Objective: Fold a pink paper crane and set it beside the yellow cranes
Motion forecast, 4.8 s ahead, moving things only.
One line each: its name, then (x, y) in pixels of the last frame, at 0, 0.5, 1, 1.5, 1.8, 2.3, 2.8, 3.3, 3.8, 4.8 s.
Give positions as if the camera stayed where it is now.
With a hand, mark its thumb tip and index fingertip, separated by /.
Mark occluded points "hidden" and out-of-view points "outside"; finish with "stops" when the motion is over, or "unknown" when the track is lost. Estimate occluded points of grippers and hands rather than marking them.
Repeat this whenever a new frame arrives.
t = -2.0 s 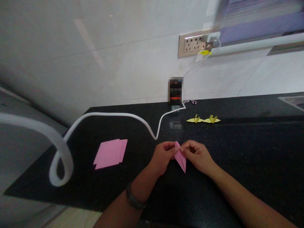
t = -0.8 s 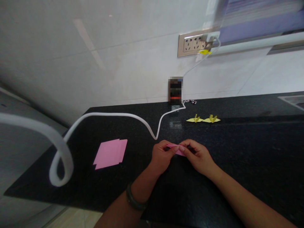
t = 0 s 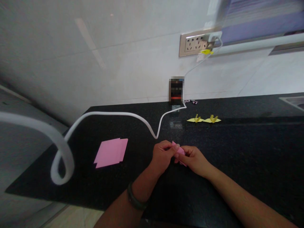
partly folded pink paper crane: (179, 153) (173, 145) (174, 144) (178, 146) stops
left hand: (178, 146)/(179, 152) (168, 139)/(170, 143) (174, 143)/(176, 145) (178, 146)/(181, 149) (179, 147)/(179, 153) (181, 147)/(182, 149) (180, 146)/(182, 151) stops
right hand: (176, 154)/(176, 161) (178, 150)/(178, 158) (181, 149)/(181, 157) (184, 144)/(184, 150) (184, 145)/(187, 139) (186, 143)/(184, 147) (185, 143)/(185, 147) (184, 144)/(185, 145) (184, 144)/(183, 139) (184, 145)/(182, 144)

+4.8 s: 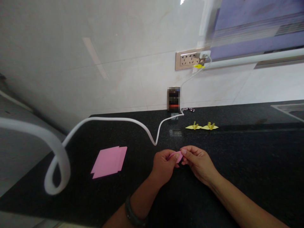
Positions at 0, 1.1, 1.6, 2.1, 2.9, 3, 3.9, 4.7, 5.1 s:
partly folded pink paper crane: (178, 156) (178, 157) (178, 158) (179, 159) (183, 153) (180, 157) (177, 155) (174, 153) (172, 152)
left hand: (177, 154)/(180, 157) (179, 157)/(181, 159) (183, 163)/(183, 166) (178, 155)/(180, 162) (177, 152)/(178, 149) (180, 155)/(182, 155) (178, 155)/(179, 158) (175, 151)/(176, 154) (174, 150)/(174, 154)
right hand: (183, 152)/(182, 151) (182, 152)/(181, 155) (183, 152)/(182, 155) (183, 153)/(182, 155) (189, 147)/(188, 149) (185, 150)/(185, 153) (183, 150)/(182, 159) (177, 155)/(176, 162) (174, 160)/(177, 166)

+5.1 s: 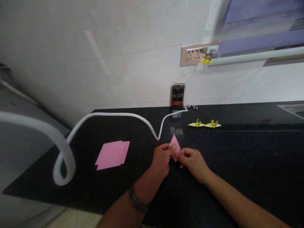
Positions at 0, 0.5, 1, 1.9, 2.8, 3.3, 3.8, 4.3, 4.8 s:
partly folded pink paper crane: (175, 148) (176, 147) (173, 146) (178, 146) (177, 148) (176, 151) (178, 154) stops
left hand: (177, 145)/(176, 149) (176, 145)/(175, 148) (174, 143)/(176, 147) (179, 148)/(180, 149) (178, 148)/(178, 152) (178, 151)/(177, 156) (179, 151)/(180, 158) stops
right hand: (176, 155)/(178, 161) (176, 153)/(177, 157) (178, 164)/(183, 169) (183, 150)/(182, 155) (182, 155)/(181, 156) (183, 159)/(177, 157) (183, 156)/(181, 161) (183, 155)/(184, 161) (183, 157)/(183, 162)

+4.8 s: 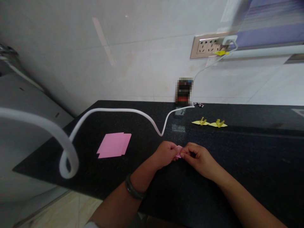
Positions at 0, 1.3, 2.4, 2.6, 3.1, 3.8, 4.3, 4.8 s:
partly folded pink paper crane: (179, 151) (179, 150) (183, 145) (182, 145) (183, 145) (184, 143) (182, 145) (179, 148)
left hand: (182, 148)/(181, 156) (185, 153)/(181, 158) (184, 150)/(183, 151) (183, 150)/(183, 151) (183, 148)/(182, 151) (183, 150)/(184, 151) (182, 150)/(181, 153) (178, 141)/(176, 140)
right hand: (184, 154)/(184, 159) (184, 154)/(184, 158) (184, 150)/(183, 148) (183, 150)/(182, 148) (183, 149)/(185, 152) (188, 145)/(187, 150) (185, 148)/(184, 147) (184, 149)/(184, 153)

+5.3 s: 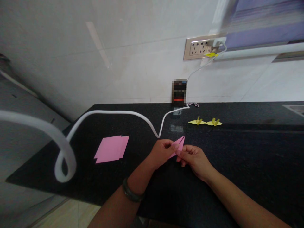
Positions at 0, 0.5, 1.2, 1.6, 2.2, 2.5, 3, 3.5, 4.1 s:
left hand: (178, 144)/(178, 149) (176, 144)/(176, 149) (177, 147)/(176, 152) (178, 148)/(177, 154) (179, 149)/(179, 154) (179, 148)/(179, 154) (179, 149)/(179, 153) (179, 149)/(180, 154) (182, 151)/(181, 153)

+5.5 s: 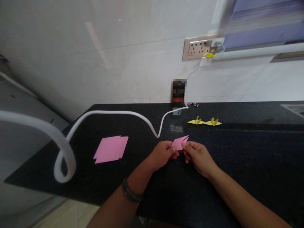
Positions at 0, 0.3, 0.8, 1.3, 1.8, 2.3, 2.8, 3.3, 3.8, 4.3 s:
partly folded pink paper crane: (179, 144) (181, 144) (181, 143) (179, 151) (180, 153) (180, 153) (180, 150) (180, 151) stops
left hand: (178, 148)/(179, 154) (178, 148)/(179, 154) (177, 145)/(178, 145) (180, 148)/(180, 148) (181, 151)/(181, 151) (181, 152)/(181, 151) (181, 149)/(181, 149) (181, 148)/(182, 149) (179, 149)/(181, 151) (176, 149)/(179, 150)
right hand: (184, 144)/(186, 154) (181, 146)/(183, 151) (189, 140)/(186, 146) (182, 148)/(179, 149) (185, 151)/(181, 152) (187, 154)/(180, 154) (183, 152)/(180, 149) (184, 150)/(181, 152) (183, 151)/(181, 154) (184, 150)/(182, 155)

